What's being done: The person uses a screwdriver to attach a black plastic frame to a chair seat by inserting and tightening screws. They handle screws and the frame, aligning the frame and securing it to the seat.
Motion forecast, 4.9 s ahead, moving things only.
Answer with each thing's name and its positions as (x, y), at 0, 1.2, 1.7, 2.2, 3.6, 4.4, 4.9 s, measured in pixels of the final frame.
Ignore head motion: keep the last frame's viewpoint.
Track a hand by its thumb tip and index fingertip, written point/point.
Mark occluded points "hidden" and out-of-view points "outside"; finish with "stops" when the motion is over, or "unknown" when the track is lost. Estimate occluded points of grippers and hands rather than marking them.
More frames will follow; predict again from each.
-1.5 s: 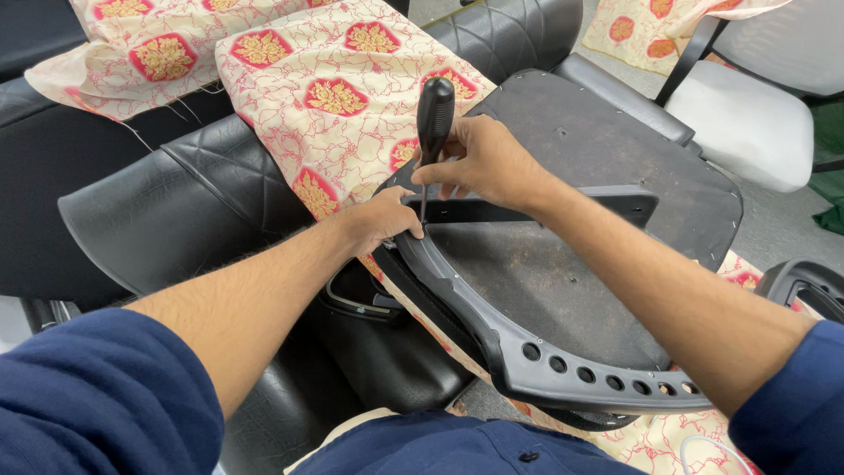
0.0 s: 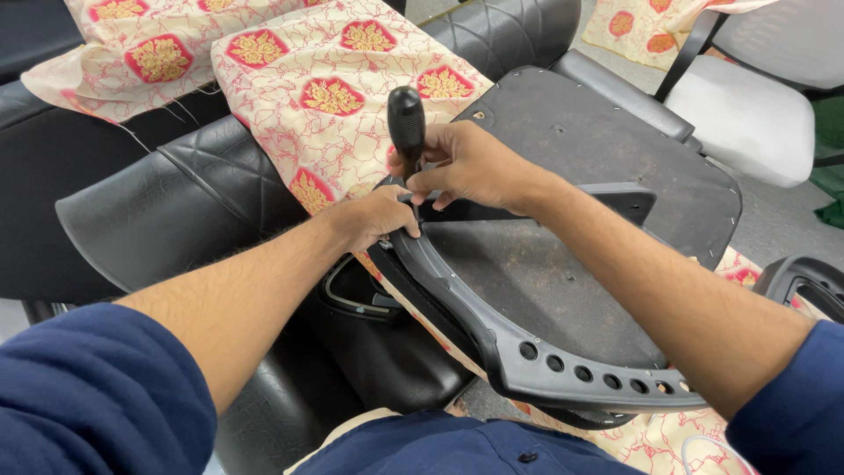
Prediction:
large black-handled screwdriver: (410, 156) (408, 156) (412, 151) (406, 154) (415, 153) (409, 161) (507, 119)
left hand: (417, 230)/(425, 206) (415, 230)/(414, 201) (415, 230)/(415, 201) (415, 232)/(415, 201) (414, 234)/(419, 212) (414, 236)/(416, 210) (406, 231)/(400, 206)
right hand: (408, 189)/(396, 167) (407, 184)/(403, 169) (407, 180)/(398, 156) (403, 181)/(408, 169) (412, 184)/(403, 173) (409, 194)/(405, 179) (484, 144)/(482, 132)

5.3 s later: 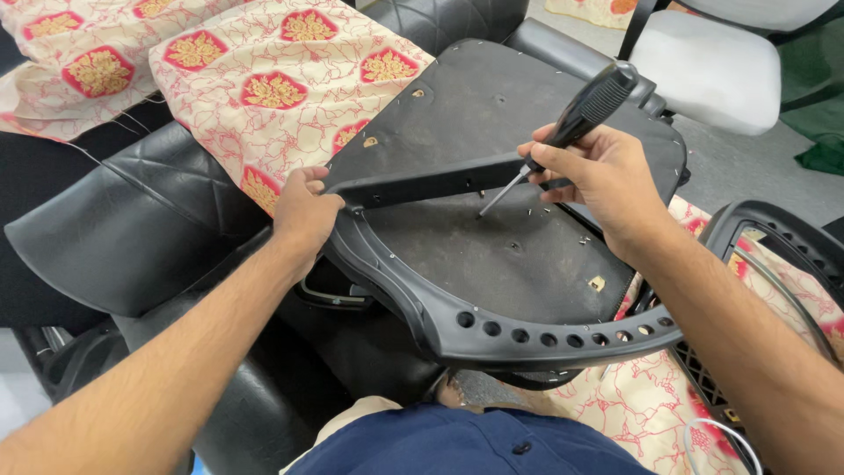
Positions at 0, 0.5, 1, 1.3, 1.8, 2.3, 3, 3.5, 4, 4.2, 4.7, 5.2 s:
large black-handled screwdriver: (557, 137) (660, 178) (733, 231) (743, 233) (578, 277) (541, 262) (602, 277) stops
black plastic armrest frame: (485, 261) (493, 253) (498, 240) (466, 167) (323, 89) (319, 75) (348, 68) stops
curved gray trim strip: (789, 293) (789, 293) (789, 293) (789, 293) (789, 293) (789, 293) (789, 293) (789, 293) (839, 244) outside outside outside
left hand: (338, 204)/(323, 174) (523, 355)/(523, 302) (518, 359)/(534, 313) (471, 283)/(489, 232) (359, 156)/(370, 135) (364, 116)/(355, 82) (670, 259)/(673, 254) (771, 244)/(775, 230) (737, 239)/(764, 216) (752, 230)/(776, 221) outside outside
right hand: (541, 149)/(540, 143) (643, 150)/(639, 166) (700, 193)/(712, 227) (710, 194)/(720, 228) (563, 270)/(567, 272) (530, 267)/(547, 248) (762, 313)/(780, 304) outside outside outside outside outside

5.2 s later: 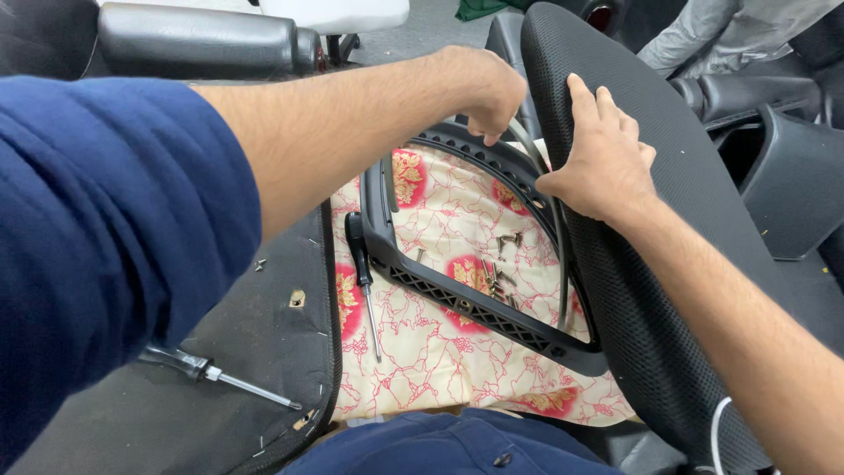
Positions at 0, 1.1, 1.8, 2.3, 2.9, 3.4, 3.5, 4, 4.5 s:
large black-handled screwdriver: (200, 367) (200, 367) (200, 367) (200, 367) (200, 367) (200, 367) (200, 367) (140, 399) (27, 338)
black plastic armrest frame with lattice bar: (475, 237) (458, 227) (368, 224) (215, 214) (113, 277) (154, 291) (163, 292) (162, 300) (153, 309)
curved gray trim strip: (517, 132) (411, 190) (288, 102) (13, 39) outside outside outside outside outside
black mesh chair cushion: (653, 231) (663, 262) (615, 263) (566, 275) outside stops
left hand: (479, 142)/(478, 127) (402, 210)/(371, 213) (283, 146)/(277, 143) (48, 94)/(61, 108) outside outside outside outside outside
right hand: (541, 191)/(580, 77) (508, 205)/(536, 104) (502, 205)/(531, 104) (485, 234)/(485, 174) (243, 228)/(267, 237) (238, 252)/(264, 207) (239, 254)/(261, 196) (178, 354)/(212, 314) (120, 268)/(140, 252)

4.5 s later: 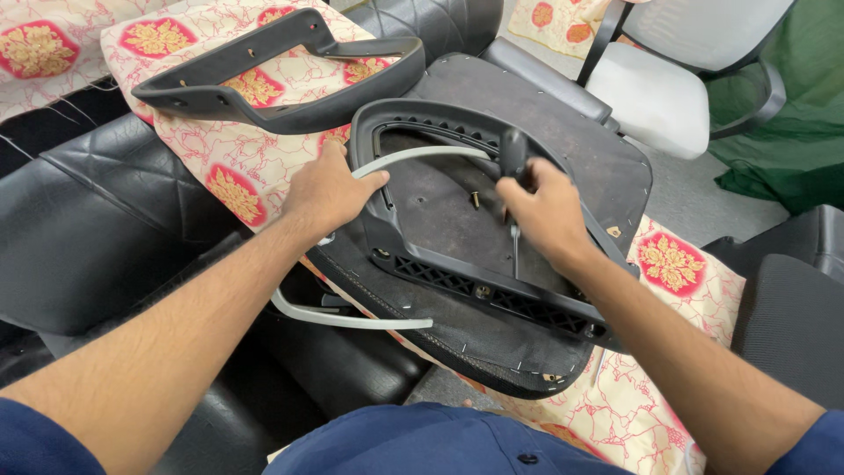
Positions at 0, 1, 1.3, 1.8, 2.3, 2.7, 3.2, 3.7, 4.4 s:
large black-handled screwdriver: (513, 198) (557, 182) (555, 199) (568, 201) (562, 195) (558, 192) (555, 180) (555, 179) (561, 183)
curved gray trim strip: (402, 154) (447, 114) (459, 138) (480, 152) (478, 152) stops
left hand: (384, 178)/(346, 166) (300, 110)/(300, 104) (343, 126)/(342, 131) (394, 155)/(395, 133) (390, 157)/(379, 142) (384, 148)/(372, 139) (373, 151)/(367, 128) (368, 156)/(372, 135) (395, 175)/(403, 127)
right hand: (509, 188)/(510, 185) (515, 178)/(526, 179) (517, 200)/(527, 199) (538, 205)/(553, 185) (528, 198)/(542, 182) (523, 194)/(539, 179) (518, 188)/(534, 174) (523, 185)/(528, 172) (521, 183)/(526, 164)

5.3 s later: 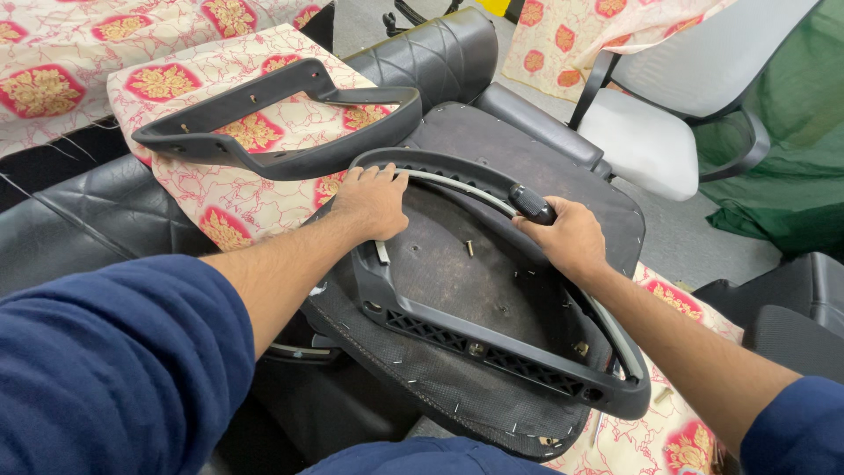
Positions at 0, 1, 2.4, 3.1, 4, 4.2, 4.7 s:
large black-handled screwdriver: (554, 223) (548, 218) (560, 226) (582, 236) (580, 244) (588, 252) (610, 289)
curved gray trim strip: (475, 191) (480, 197) (490, 204) stops
left hand: (394, 216)/(400, 171) (404, 228)/(418, 174) (423, 234)/(446, 182) (632, 367)/(616, 343) (377, 237)/(341, 209) (376, 239)/(380, 239) (373, 233)/(376, 235)
right hand: (515, 222)/(528, 214) (515, 226)/(521, 219) (525, 233)/(527, 226) (540, 239)/(551, 237) (535, 246)/(543, 238) (540, 243)/(548, 241) (557, 248)/(570, 273)

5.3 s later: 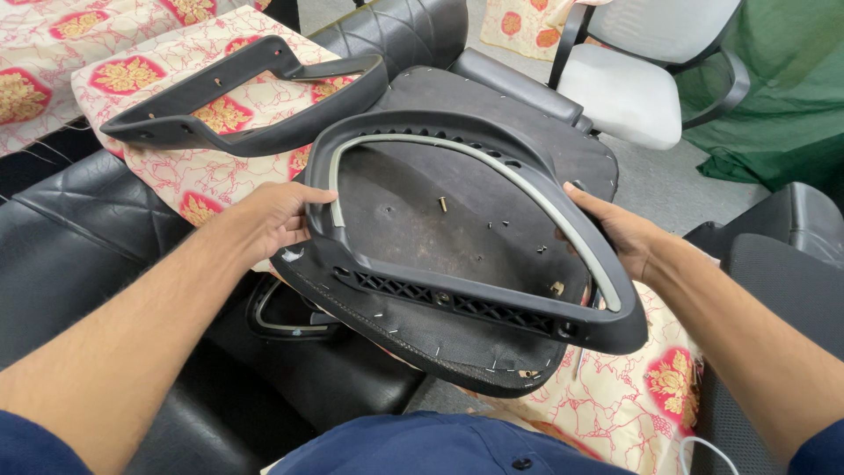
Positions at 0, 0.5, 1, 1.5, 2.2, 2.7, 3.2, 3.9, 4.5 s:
large black-handled screwdriver: (640, 179) (701, 103) (632, 185) (598, 280) (442, 245) (401, 226) stops
black plastic armrest frame with lattice bar: (468, 227) (461, 82) (449, 176) (452, 234) (458, 232) (457, 228) (461, 230) (460, 236) (463, 248)
curved gray trim strip: (485, 158) (535, 43) hidden hidden hidden hidden hidden (384, 192) hidden
small metal screw: (542, 249) (542, 249) (542, 249) (542, 249) (538, 247) (535, 245) (535, 244) (518, 225) (437, 232)
left hand: (334, 194)/(333, 198) (342, 129)/(336, 113) (318, 177)/(326, 163) (302, 205)/(312, 210) (437, 272)/(442, 228) (380, 247)/(382, 214) (478, 303)/(467, 273) (352, 209)/(330, 170) (341, 245)/(317, 233)
right hand: (567, 186)/(554, 216) (632, 97)/(644, 73) (580, 212)/(589, 162) (580, 298)/(578, 266) (451, 264)/(435, 233) (544, 249)/(542, 235) (539, 251)/(539, 242) (526, 226)/(527, 227) (441, 232)/(441, 234)

